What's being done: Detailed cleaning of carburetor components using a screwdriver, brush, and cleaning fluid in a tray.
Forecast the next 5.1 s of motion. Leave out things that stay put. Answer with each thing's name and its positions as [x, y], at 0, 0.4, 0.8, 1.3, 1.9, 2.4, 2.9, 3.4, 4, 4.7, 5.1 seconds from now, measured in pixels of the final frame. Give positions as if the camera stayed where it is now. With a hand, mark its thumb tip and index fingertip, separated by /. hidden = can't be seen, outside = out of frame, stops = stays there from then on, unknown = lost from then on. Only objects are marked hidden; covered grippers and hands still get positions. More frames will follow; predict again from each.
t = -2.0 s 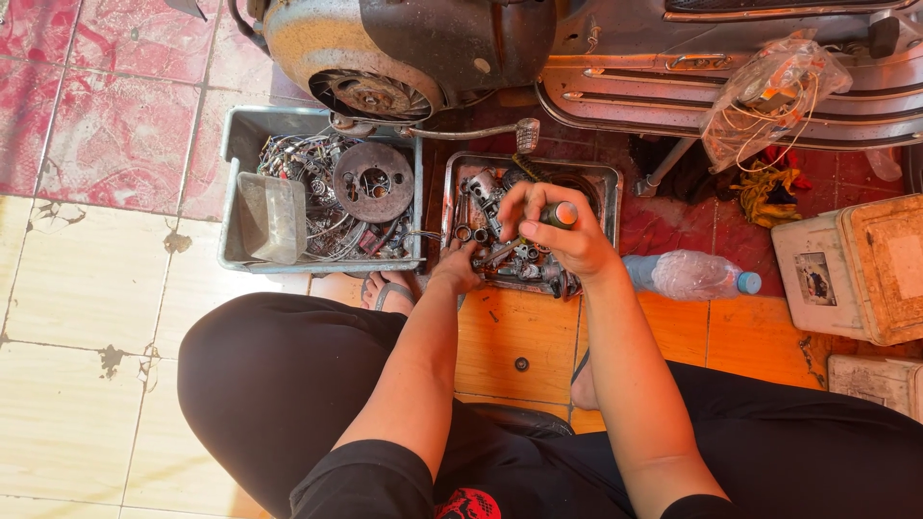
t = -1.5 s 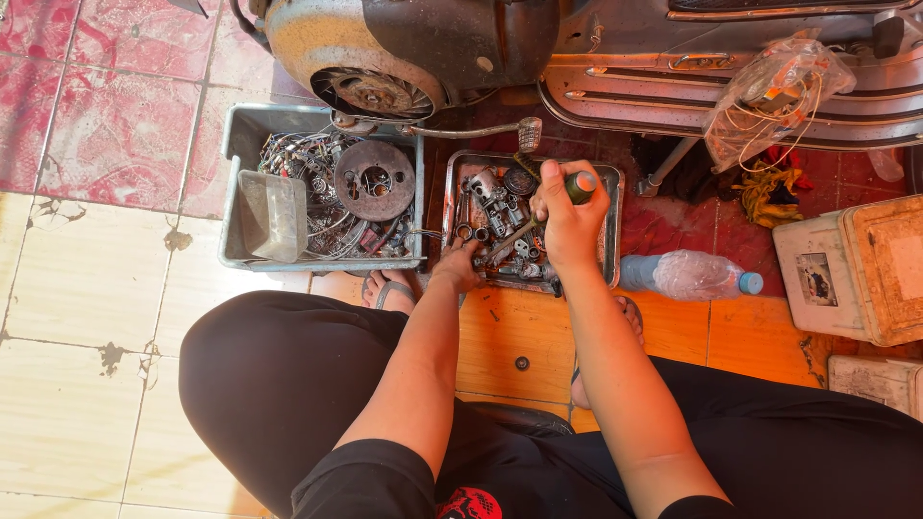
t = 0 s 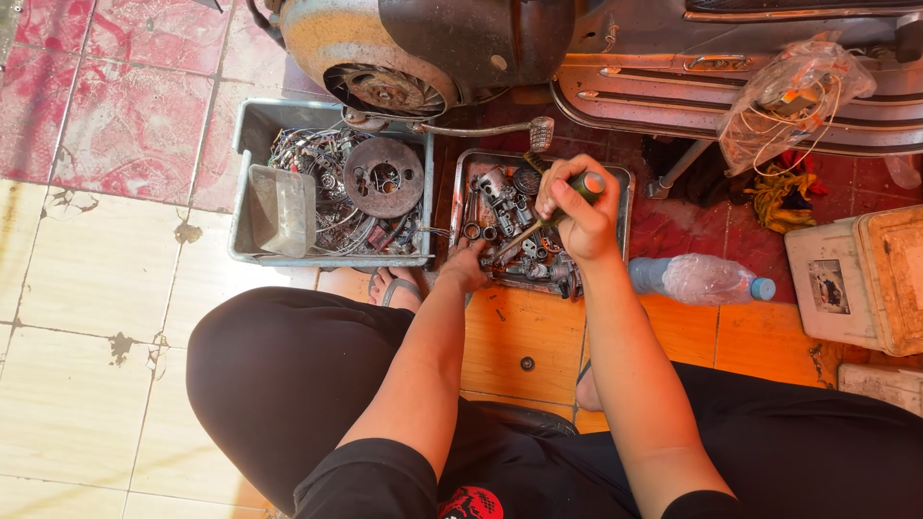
green-handled screwdriver: [542, 222] [534, 212] [534, 214] [519, 222] [531, 215] [539, 217] [536, 219] [535, 217] [531, 223] [532, 217] [528, 216]
right hand: [554, 177]/[560, 189] [538, 155]/[547, 169] [542, 156]/[549, 171] [513, 193]/[517, 191] [549, 161]/[544, 174] [540, 186]/[550, 196] [532, 174]/[545, 196] [547, 158]/[550, 168] [528, 210]/[517, 206] [554, 168]/[543, 168] [541, 193]/[543, 159]

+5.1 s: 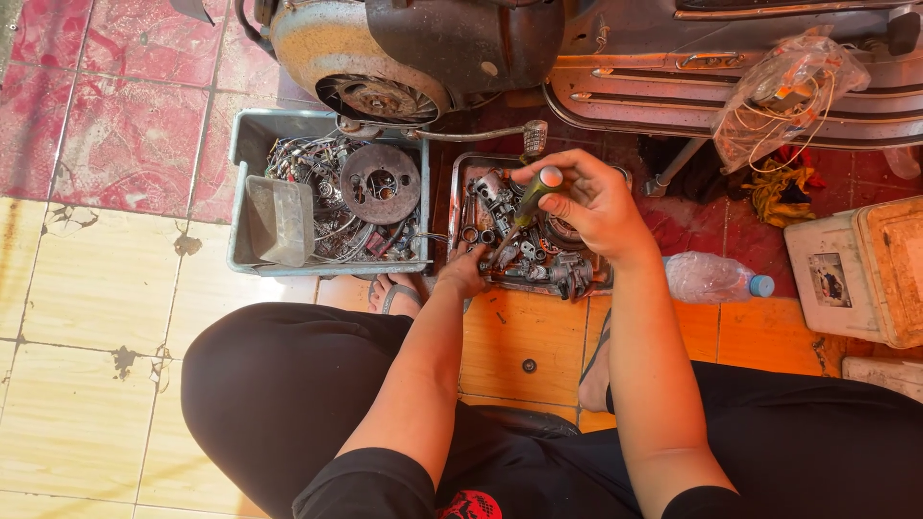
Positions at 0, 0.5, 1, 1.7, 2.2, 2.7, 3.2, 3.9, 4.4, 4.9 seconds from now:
green-handled screwdriver: [521, 223] [528, 225] [524, 237] [536, 228] [531, 228] [531, 235] [544, 227] [526, 235] [538, 223] [535, 229]
right hand: [533, 200]/[534, 166] [526, 175]/[557, 170] [538, 241]/[509, 185] [553, 160]/[551, 195] [544, 205]/[542, 148] [521, 220]/[536, 225] [565, 160]/[570, 176] [512, 214]/[511, 189] [552, 160]/[555, 181] [538, 186]/[558, 168]

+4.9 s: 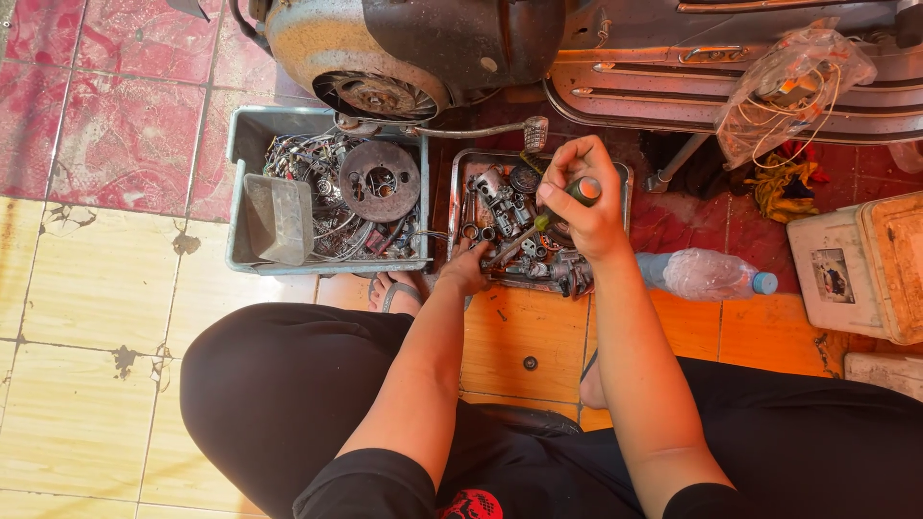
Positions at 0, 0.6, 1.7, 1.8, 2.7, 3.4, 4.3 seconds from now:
right hand: [541, 183]/[562, 164] [562, 165]/[566, 191] [542, 172]/[539, 200] [549, 168]/[543, 194] [524, 206]/[543, 223] [545, 165]/[543, 195] [586, 159]/[575, 191]

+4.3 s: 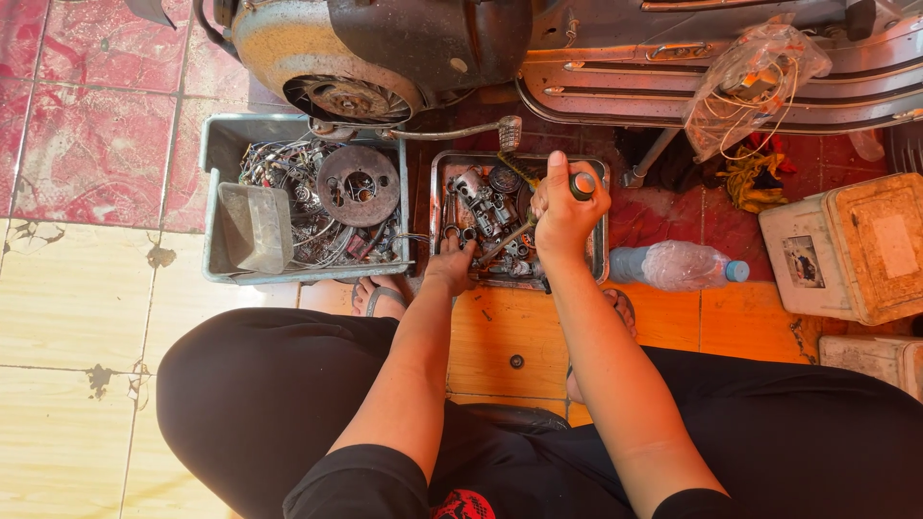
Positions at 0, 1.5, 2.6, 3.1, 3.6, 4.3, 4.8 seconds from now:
green-handled screwdriver: [531, 222] [574, 222] [567, 219] stops
grey metal carburetor body: [473, 268] [463, 286] [462, 293] [457, 287] [461, 249] [448, 251] [455, 253]
small metal carburetor part: hidden [550, 274] hidden hidden [546, 266] [520, 265] [527, 246]
left hand: [475, 289]/[470, 243] [470, 261]/[456, 273] [476, 262]/[455, 270] [471, 262]/[472, 271] [478, 253]/[438, 238] [461, 245]/[430, 241] [516, 222]/[523, 229]
right hand: [559, 154]/[549, 185] [573, 251]/[584, 255] [512, 296]/[514, 263] [513, 291]/[522, 275] [521, 286]/[521, 277] [523, 265]/[521, 254] [541, 250]/[539, 246]

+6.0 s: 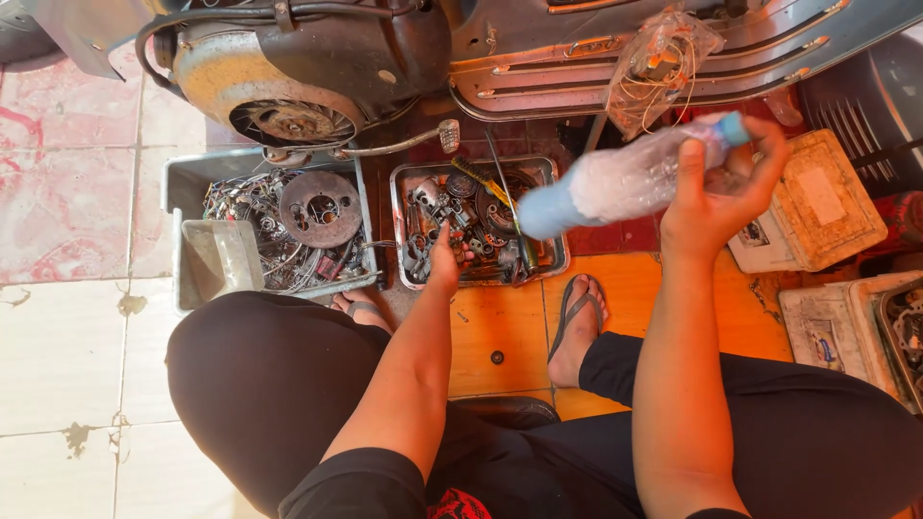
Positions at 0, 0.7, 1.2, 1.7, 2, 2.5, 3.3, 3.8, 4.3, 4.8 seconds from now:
plastic bottle with blue cap: [632, 177] [520, 219] [544, 197] [536, 251] [513, 236] [496, 287] [481, 282] stops
small metal carburetor part: [459, 247] [428, 243] [440, 250] [438, 252] [450, 248] [458, 233] [442, 209] [443, 208] [444, 214] [439, 219]
left hand: [443, 223]/[463, 233] [414, 224]/[433, 236] [425, 225]/[444, 241] [423, 223]/[445, 237] [438, 221]/[456, 234] [444, 207]/[468, 217] [424, 191]/[448, 191] [429, 189]/[451, 193] [435, 196]/[447, 197] [439, 201]/[438, 217]
right hand: [691, 137]/[741, 126] [564, 156]/[603, 126] [661, 159]/[634, 154] [594, 189]/[620, 147] [520, 204]/[541, 165] [470, 262]/[473, 229] [453, 245]/[468, 243] [443, 248]/[463, 252] [453, 249]/[468, 250] [458, 246]/[473, 250]

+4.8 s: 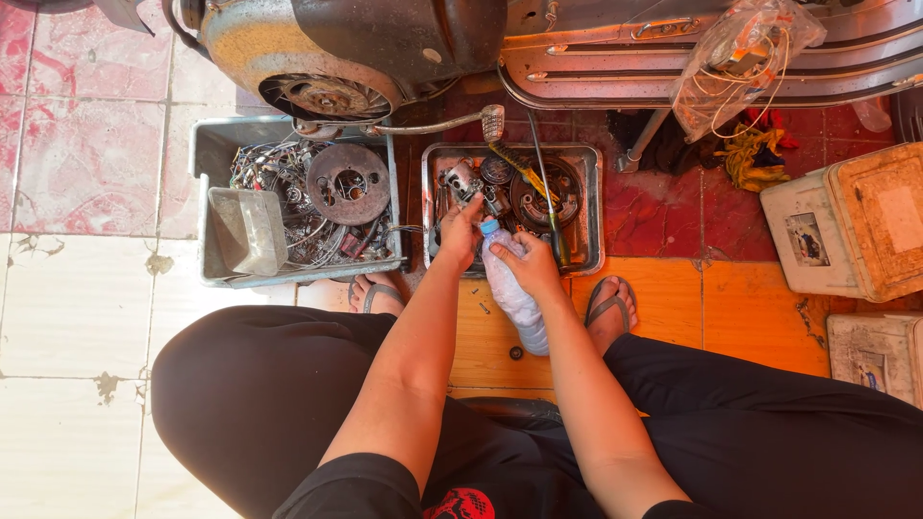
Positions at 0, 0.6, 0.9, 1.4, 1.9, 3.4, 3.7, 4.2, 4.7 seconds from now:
plastic bottle with blue cap: [513, 285] [511, 290] [512, 292] [509, 294] [512, 295] [515, 306] stops
left hand: [477, 195]/[473, 211] [464, 191]/[478, 204] [474, 192]/[482, 204] [462, 207]/[478, 211] [466, 208]/[483, 211] [464, 210]/[477, 213] [468, 212]/[480, 215] [472, 214]/[475, 221] [472, 206]/[480, 224]
right hand: [492, 246]/[507, 251] [482, 253]/[499, 252] [480, 255]/[498, 263] [482, 255]/[500, 254] [492, 301]/[500, 258] [491, 305]/[497, 289] [489, 296]/[495, 282] [483, 300]/[493, 287] [486, 296]/[498, 291]

